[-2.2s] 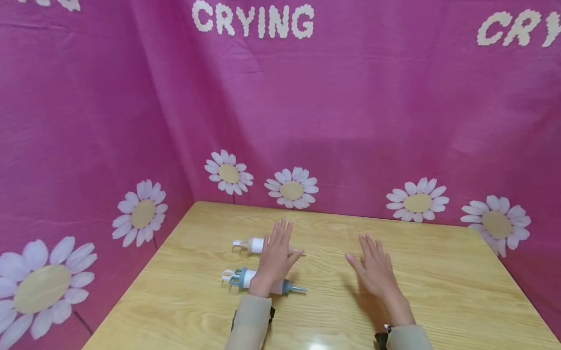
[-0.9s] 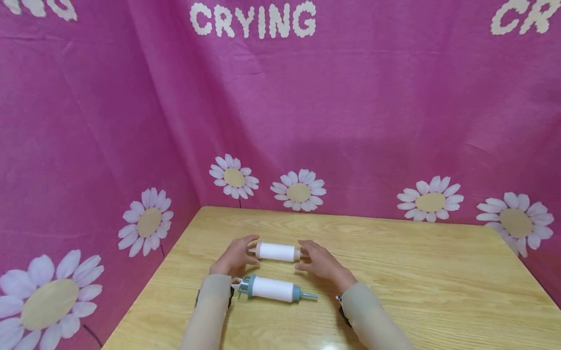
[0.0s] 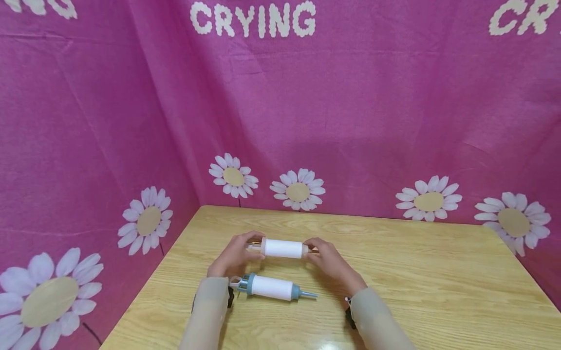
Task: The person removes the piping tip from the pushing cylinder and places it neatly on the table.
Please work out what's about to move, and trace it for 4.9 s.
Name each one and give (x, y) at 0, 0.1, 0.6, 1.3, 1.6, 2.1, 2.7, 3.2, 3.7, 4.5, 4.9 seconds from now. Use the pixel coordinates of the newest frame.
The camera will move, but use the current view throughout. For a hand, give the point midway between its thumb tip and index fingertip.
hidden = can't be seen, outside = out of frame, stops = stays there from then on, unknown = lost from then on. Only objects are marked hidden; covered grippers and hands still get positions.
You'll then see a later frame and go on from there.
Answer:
white piping cylinder with pink plunger: (282, 249) (284, 249) (301, 252) (329, 259) (336, 262) (337, 263) (337, 266) (333, 265) stops
pink screw ring: (305, 251) (307, 251) (325, 253) (354, 261) (361, 264) (362, 266) (364, 268) (360, 267) stops
pink piping tip: (313, 251) (316, 251) (335, 254) (365, 262) (372, 265) hidden hidden (372, 269) stops
left hand: (270, 243) (272, 244) (287, 246) (310, 253) (317, 256) (319, 256) (317, 258) (315, 257) stops
right hand: (306, 246) (308, 246) (325, 249) (352, 257) (359, 260) (366, 258) (362, 264) (358, 263) (359, 257) (357, 261) (358, 257)

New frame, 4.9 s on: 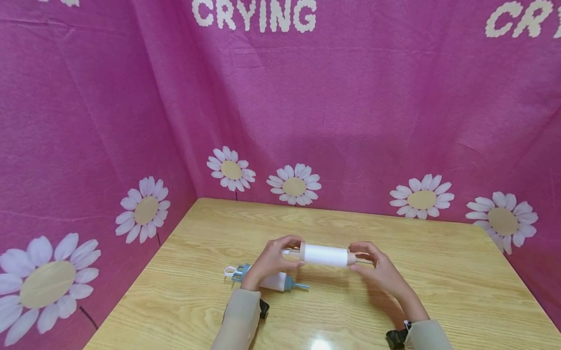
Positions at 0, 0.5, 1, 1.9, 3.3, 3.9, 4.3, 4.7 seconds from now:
white piping cylinder with pink plunger: (324, 256) (324, 256) (320, 255) (318, 255) (301, 257) (310, 262) stops
pink screw ring: (352, 259) (351, 259) (349, 257) (349, 257) (351, 261) (344, 261) (334, 262) (334, 263)
pink piping tip: (364, 261) (363, 260) (362, 260) (361, 260) (363, 261) (355, 261) (346, 262) (344, 265)
left hand: (308, 249) (307, 249) (305, 248) (302, 247) (287, 249) (312, 247) (329, 258) (334, 259)
right hand: (351, 251) (350, 256) (348, 253) (349, 253) (351, 257) (344, 256) (336, 259) (341, 255)

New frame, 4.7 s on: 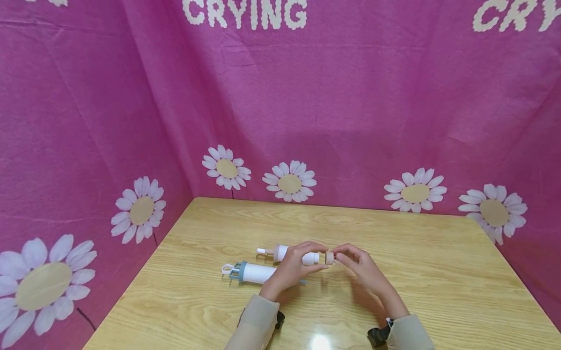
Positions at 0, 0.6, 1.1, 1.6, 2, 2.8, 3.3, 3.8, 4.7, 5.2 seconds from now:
pink screw ring: (330, 258) (329, 260) (329, 263) (327, 258) (335, 258) (371, 257) (392, 260) (404, 261) (397, 270) (397, 275)
pink piping tip: (339, 260) (337, 264) (336, 265) (323, 257) (322, 257) (330, 253) (341, 254) (348, 254) (351, 256) (354, 260)
left hand: (329, 254) (328, 257) (326, 258) (325, 255) (323, 253) (330, 250) (342, 250) (348, 251) (350, 252) (354, 257)
right hand: (336, 250) (341, 260) (337, 257) (328, 255) (335, 253) (370, 252) (388, 255) (399, 256) (394, 268) (394, 273)

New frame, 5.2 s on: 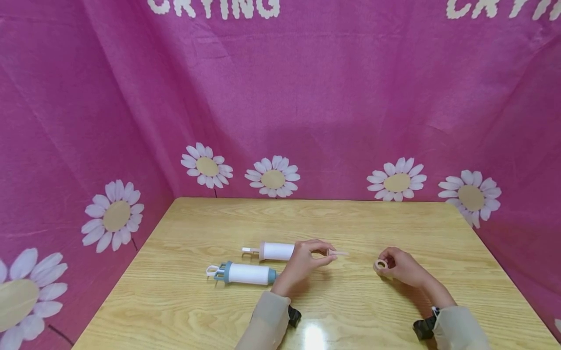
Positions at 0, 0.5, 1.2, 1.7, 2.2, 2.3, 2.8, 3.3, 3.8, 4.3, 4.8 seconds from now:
left hand: (338, 251) (346, 258) (343, 261) (340, 263) (341, 262) (342, 260) (337, 244) (310, 248) (267, 254) (239, 260) (235, 267)
right hand: (378, 263) (378, 263) (378, 263) (377, 263) (377, 261) (377, 258) (371, 246) (340, 249) (303, 255) (277, 268) (275, 275)

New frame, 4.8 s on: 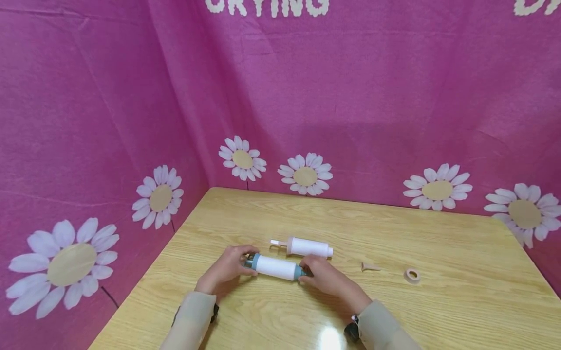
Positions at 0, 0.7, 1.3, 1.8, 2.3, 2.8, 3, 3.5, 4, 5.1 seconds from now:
white piping cylinder with blue plunger: (275, 267) (283, 266) (316, 275) (343, 279) (347, 279) (348, 280) (348, 280) (343, 277) stops
blue piping tip with screw ring: (300, 273) (311, 270) (346, 280) (375, 286) stops
left hand: (263, 259) (269, 259) (298, 267) (321, 271) (325, 270) (326, 271) (326, 271) (322, 268) stops
right hand: (303, 271) (311, 267) (344, 278) (372, 283) (377, 275) (374, 281) stops

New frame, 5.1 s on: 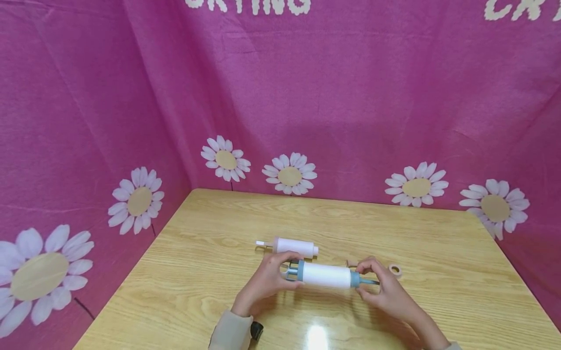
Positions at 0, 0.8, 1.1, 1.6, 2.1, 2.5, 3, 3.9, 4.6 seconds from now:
white piping cylinder with blue plunger: (326, 276) (325, 275) (323, 276) (323, 276) (320, 274) (313, 273) (298, 280) (293, 281) (287, 277)
left hand: (307, 268) (305, 268) (304, 268) (303, 268) (302, 267) (296, 266) (283, 270) (278, 270) (299, 264)

